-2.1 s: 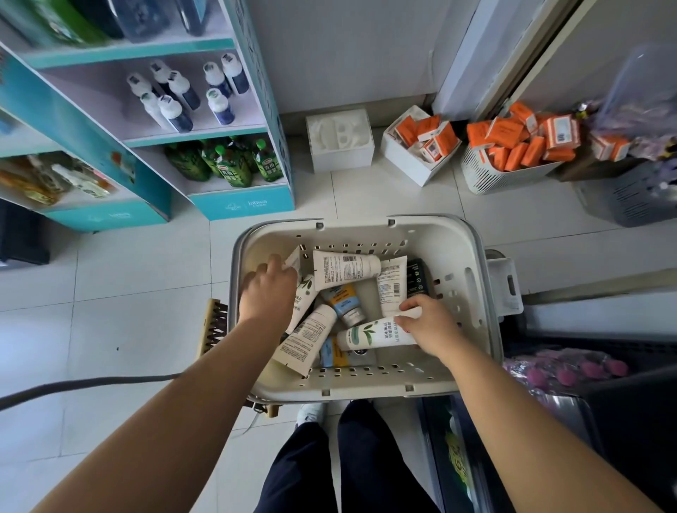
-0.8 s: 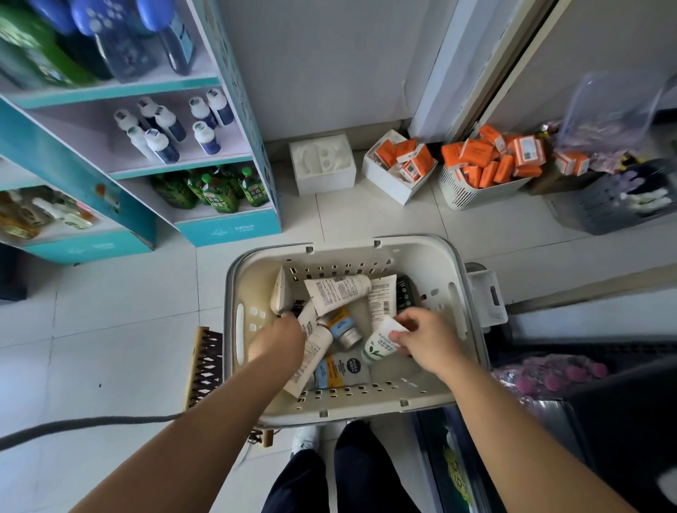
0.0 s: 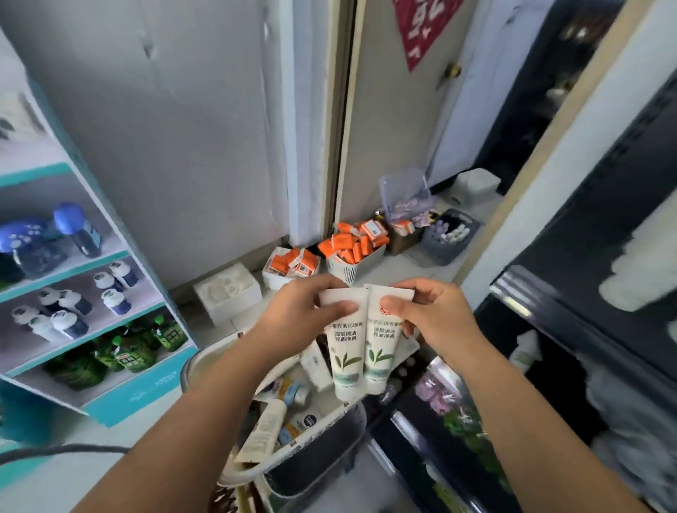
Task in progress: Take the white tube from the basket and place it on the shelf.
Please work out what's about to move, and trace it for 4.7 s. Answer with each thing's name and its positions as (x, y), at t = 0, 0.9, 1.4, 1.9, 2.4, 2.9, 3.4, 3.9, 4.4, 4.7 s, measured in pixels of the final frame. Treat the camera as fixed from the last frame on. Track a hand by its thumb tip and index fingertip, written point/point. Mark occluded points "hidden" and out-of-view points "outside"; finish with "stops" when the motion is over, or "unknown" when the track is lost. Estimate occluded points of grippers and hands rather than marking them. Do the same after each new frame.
white tube with green leaf print: (346, 344) outside outside outside outside outside outside outside hidden hidden
white tube with green leaf print: (383, 338) outside outside outside outside outside outside hidden hidden hidden
left hand: (356, 304)/(350, 299) outside outside outside outside outside outside (388, 417)/(363, 336) (274, 367)/(260, 317) (270, 406)/(257, 361)
right hand: (384, 305)/(387, 298) outside outside outside outside outside outside (516, 388)/(515, 313) (359, 331)/(353, 285) (342, 344)/(334, 309)

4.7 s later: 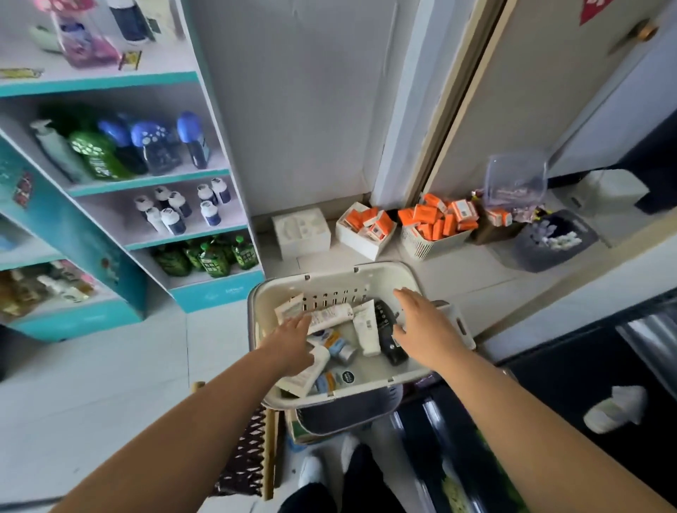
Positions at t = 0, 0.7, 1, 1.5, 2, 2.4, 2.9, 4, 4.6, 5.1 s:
white tube with blue label: (306, 372) (316, 359) (318, 359) (318, 341) (313, 348) (325, 326) (340, 322) outside hidden hidden
white tube with blue label: (366, 327) (366, 327) (365, 327) (364, 340) (364, 345) (354, 327) (381, 323) outside hidden hidden
left hand: (312, 356)/(309, 312) (318, 396)/(297, 349) (317, 389)/(306, 349) (315, 343)/(311, 335) (307, 344)/(308, 338) (323, 310)/(323, 313) (341, 287)/(338, 299) unknown
right hand: (396, 322)/(397, 285) (369, 345)/(368, 318) (367, 328)/(372, 316) (354, 326)/(358, 310) (355, 331)/(355, 317) (340, 294)/(362, 283) (367, 294)/(388, 280) unknown

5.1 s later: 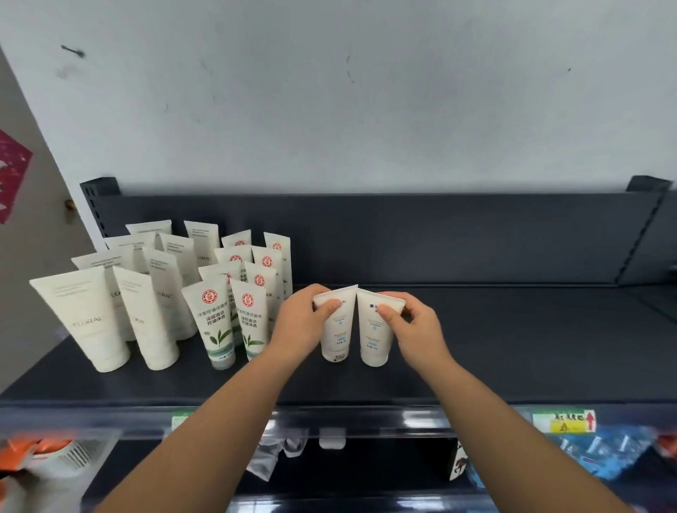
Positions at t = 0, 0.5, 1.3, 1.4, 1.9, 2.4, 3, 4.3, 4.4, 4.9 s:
white tube with blue label: (336, 324) (328, 312) (326, 304) stops
white tube with blue label: (377, 327) (373, 315) (371, 308) (374, 302) stops
left hand: (336, 298)/(335, 296) (326, 290)/(323, 286) (315, 342)/(308, 285) (313, 361)/(304, 307) (127, 512)/(114, 432) outside outside outside outside outside
right hand: (380, 306)/(377, 298) (376, 295)/(375, 287) (402, 326)/(386, 297) (386, 348)/(372, 314) (233, 429)/(226, 378) outside outside outside outside outside

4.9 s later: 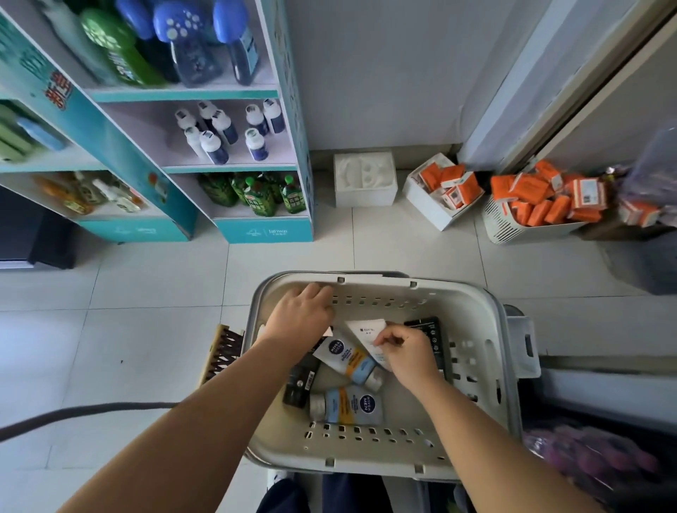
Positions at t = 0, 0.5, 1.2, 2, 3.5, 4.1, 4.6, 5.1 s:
white tube with blue label: (324, 331) (347, 334) outside hidden hidden hidden hidden hidden
white tube with blue label: (370, 338) (391, 343) outside hidden hidden hidden hidden hidden
left hand: (312, 324)/(326, 310) (353, 311)/(356, 303) outside/(390, 501) unknown
right hand: (382, 343)/(373, 345) (401, 343)/(411, 348) outside unknown

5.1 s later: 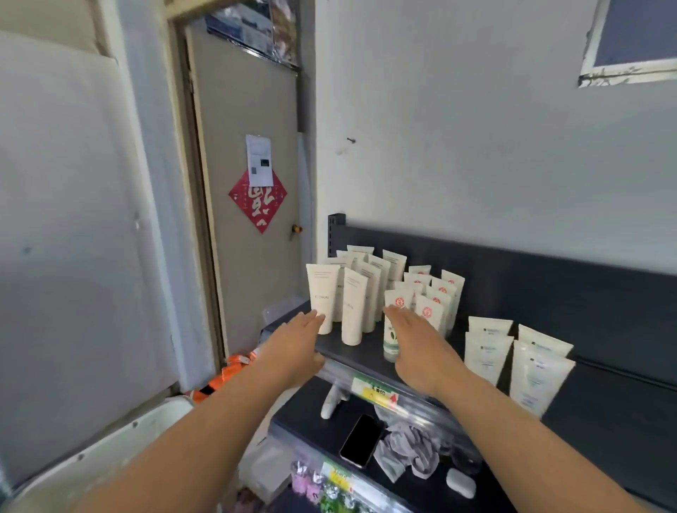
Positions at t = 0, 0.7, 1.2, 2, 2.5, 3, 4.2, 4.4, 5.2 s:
black and green tube: outside outside outside outside outside outside (120, 398) (144, 378) (360, 445)
black and green tube: hidden (176, 466) (176, 466) (176, 466) (173, 468) (173, 485) (162, 394) (184, 383) (400, 460)
left hand: (321, 350)/(325, 308) (93, 393)/(91, 351) (39, 427)/(44, 382) (77, 481)/(73, 453) outside outside (137, 414)/(146, 401) (163, 393)/(173, 382) (372, 449)/(381, 427)
right hand: (398, 354)/(386, 302) (176, 372)/(169, 325) (140, 380)/(126, 342) (168, 421)/(154, 405) (186, 483)/(182, 473) (171, 506)/(187, 483) (161, 411)/(167, 393) (186, 399)/(194, 379) (393, 475)/(408, 434)

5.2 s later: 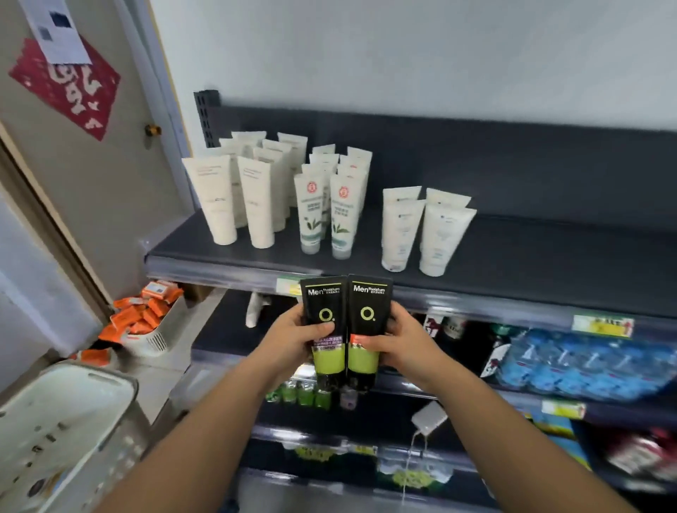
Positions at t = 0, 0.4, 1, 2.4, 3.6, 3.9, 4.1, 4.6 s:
black and green tube: (327, 332) (474, 301) (584, 246) (622, 210) (651, 224) hidden hidden hidden
black and green tube: (366, 332) (519, 313) (642, 256) (660, 220) outside hidden hidden hidden
left hand: (332, 332)/(335, 311) (468, 306)/(473, 287) (579, 256)/(585, 241) (580, 231)/(578, 219) (388, 329)/(372, 291) (250, 385)/(226, 335) (163, 427)/(133, 380) (17, 459)/outside
right hand: (357, 347)/(362, 309) (491, 329)/(497, 296) (609, 273)/(629, 247) (614, 248)/(620, 216) (481, 329)/(463, 280) (357, 344)/(331, 302) (281, 361)/(246, 320) (168, 348)/(126, 321)

